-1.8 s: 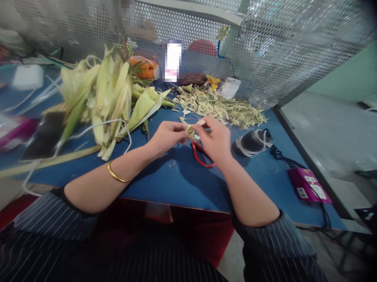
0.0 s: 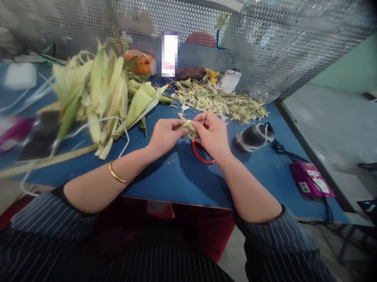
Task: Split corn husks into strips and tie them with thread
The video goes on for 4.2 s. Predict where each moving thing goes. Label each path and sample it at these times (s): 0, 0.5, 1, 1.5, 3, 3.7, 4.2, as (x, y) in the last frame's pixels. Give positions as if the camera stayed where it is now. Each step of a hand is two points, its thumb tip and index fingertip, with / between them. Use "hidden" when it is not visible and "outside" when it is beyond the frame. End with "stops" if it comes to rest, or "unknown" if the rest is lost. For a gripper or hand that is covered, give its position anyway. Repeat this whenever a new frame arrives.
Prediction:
woven corn husk strips: (188, 126) (195, 138) (196, 145) (188, 128) (183, 117) (180, 116) (182, 120)
left hand: (189, 130)/(191, 128) (194, 143)/(199, 144) (200, 149)/(198, 152) (195, 130)/(190, 134) (189, 123)/(187, 125) (183, 118)/(183, 120) (191, 122)/(184, 127)
right hand: (195, 123)/(194, 123) (197, 120)/(199, 125) (196, 119)/(198, 124) (193, 114)/(195, 125) (182, 133)/(186, 140) (188, 122)/(194, 128) (189, 127)/(192, 134)

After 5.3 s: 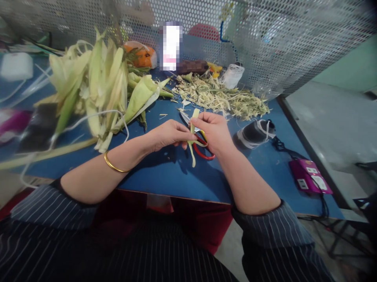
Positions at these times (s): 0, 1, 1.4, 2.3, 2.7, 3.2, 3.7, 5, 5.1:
woven corn husk strips: (193, 137) (185, 127) (185, 114) (181, 112) (181, 114) (183, 117) (190, 125) (182, 113) (182, 114)
left hand: (199, 138)/(191, 146) (195, 125)/(192, 132) (193, 118)/(192, 119) (186, 116)/(185, 113) (190, 118)/(186, 121) (188, 109)/(185, 121) (195, 128)/(188, 135) (183, 114)/(181, 119) (185, 113)/(182, 122)
right hand: (190, 119)/(197, 126) (190, 116)/(194, 122) (205, 106)/(205, 109) (188, 118)/(193, 130) (186, 121)/(189, 131) (192, 111)/(194, 128) (191, 117)/(198, 126) (188, 119)/(190, 123) (186, 123)/(189, 132)

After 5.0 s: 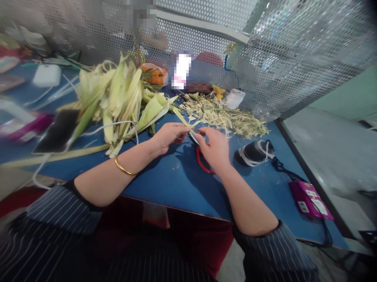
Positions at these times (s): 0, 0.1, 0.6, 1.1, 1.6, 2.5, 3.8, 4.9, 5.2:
woven corn husk strips: (190, 128) (190, 129) (197, 149) (191, 134) (193, 132) stops
left hand: (191, 129)/(188, 133) (193, 129)/(189, 136) (198, 151)/(190, 156) (187, 135)/(187, 143) (193, 136)/(194, 136) (198, 134)/(199, 133) (197, 137)/(197, 140) (197, 138)/(196, 135) (196, 136)/(194, 134)
right hand: (194, 134)/(196, 137) (192, 137)/(195, 146) (198, 131)/(202, 139) (197, 138)/(194, 138) (198, 137)/(196, 142) (201, 133)/(201, 138) (201, 133)/(201, 136) (198, 133)/(204, 131) (199, 133)/(198, 134)

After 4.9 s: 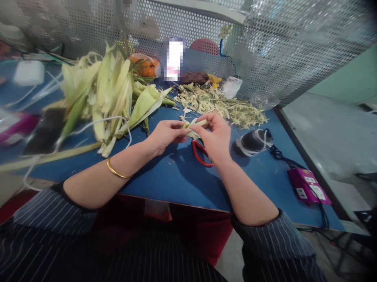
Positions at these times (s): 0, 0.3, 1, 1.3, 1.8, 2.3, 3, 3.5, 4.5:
woven corn husk strips: (190, 127) (188, 125) (189, 128) (190, 132) (194, 143) (194, 147) (190, 133) (183, 121) (183, 123)
left hand: (192, 130)/(191, 128) (191, 129)/(189, 127) (192, 131)/(190, 128) (190, 134)/(191, 133) (197, 148)/(197, 149) (199, 147)/(197, 151) (195, 134)/(187, 137) (190, 126)/(187, 129) (189, 121)/(186, 123)
right hand: (192, 125)/(198, 122) (193, 125)/(193, 126) (193, 129)/(194, 133) (191, 127)/(192, 125) (194, 125)/(195, 128) (190, 126)/(190, 129) (198, 123)/(197, 127) (183, 136)/(182, 137) (181, 139)/(181, 143)

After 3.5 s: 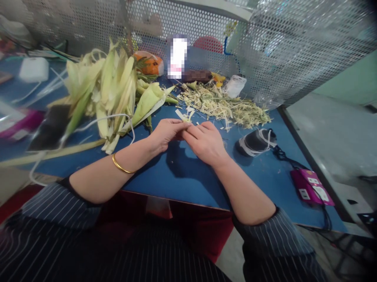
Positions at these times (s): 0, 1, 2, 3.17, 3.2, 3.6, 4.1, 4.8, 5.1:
woven corn husk strips: (187, 120) (186, 121) (194, 133) (197, 144) (197, 143) (190, 117) stops
left hand: (193, 125)/(190, 128) (192, 119)/(189, 122) (198, 134)/(194, 134) (200, 140)/(198, 144) (200, 137)/(198, 142) (195, 122)/(192, 119) (193, 123)/(191, 117) (196, 124)/(192, 125) (196, 122)/(191, 123)
right hand: (186, 134)/(185, 136) (185, 137)/(184, 141) (201, 122)/(201, 124) (200, 122)/(200, 127) (202, 120)/(201, 125) (190, 127)/(193, 136) (186, 133)/(190, 141) (192, 129)/(194, 137) (192, 129)/(195, 138)

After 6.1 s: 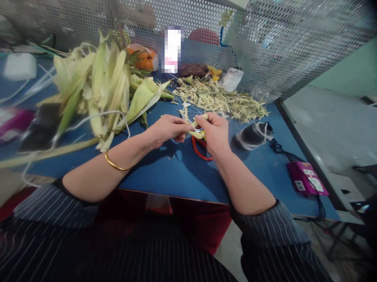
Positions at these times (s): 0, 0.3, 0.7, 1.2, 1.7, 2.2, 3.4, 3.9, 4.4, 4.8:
woven corn husk strips: (192, 128) (193, 133) (193, 141) (190, 129) (194, 132) (193, 128) (189, 118) (191, 123) (188, 121) (192, 131)
left hand: (195, 128)/(191, 133) (197, 130)/(189, 139) (196, 136)/(188, 144) (194, 122)/(193, 130) (198, 129)/(191, 137) (196, 121)/(194, 129) (192, 111)/(187, 120) (194, 119)/(190, 121) (192, 115)/(192, 118) (197, 124)/(194, 131)
right hand: (195, 116)/(197, 124) (196, 115)/(195, 119) (190, 122)/(193, 128) (195, 113)/(197, 122) (191, 119)/(197, 127) (196, 112)/(200, 123) (193, 119)/(192, 117) (197, 111)/(200, 122) (200, 110)/(200, 113) (194, 116)/(198, 125)

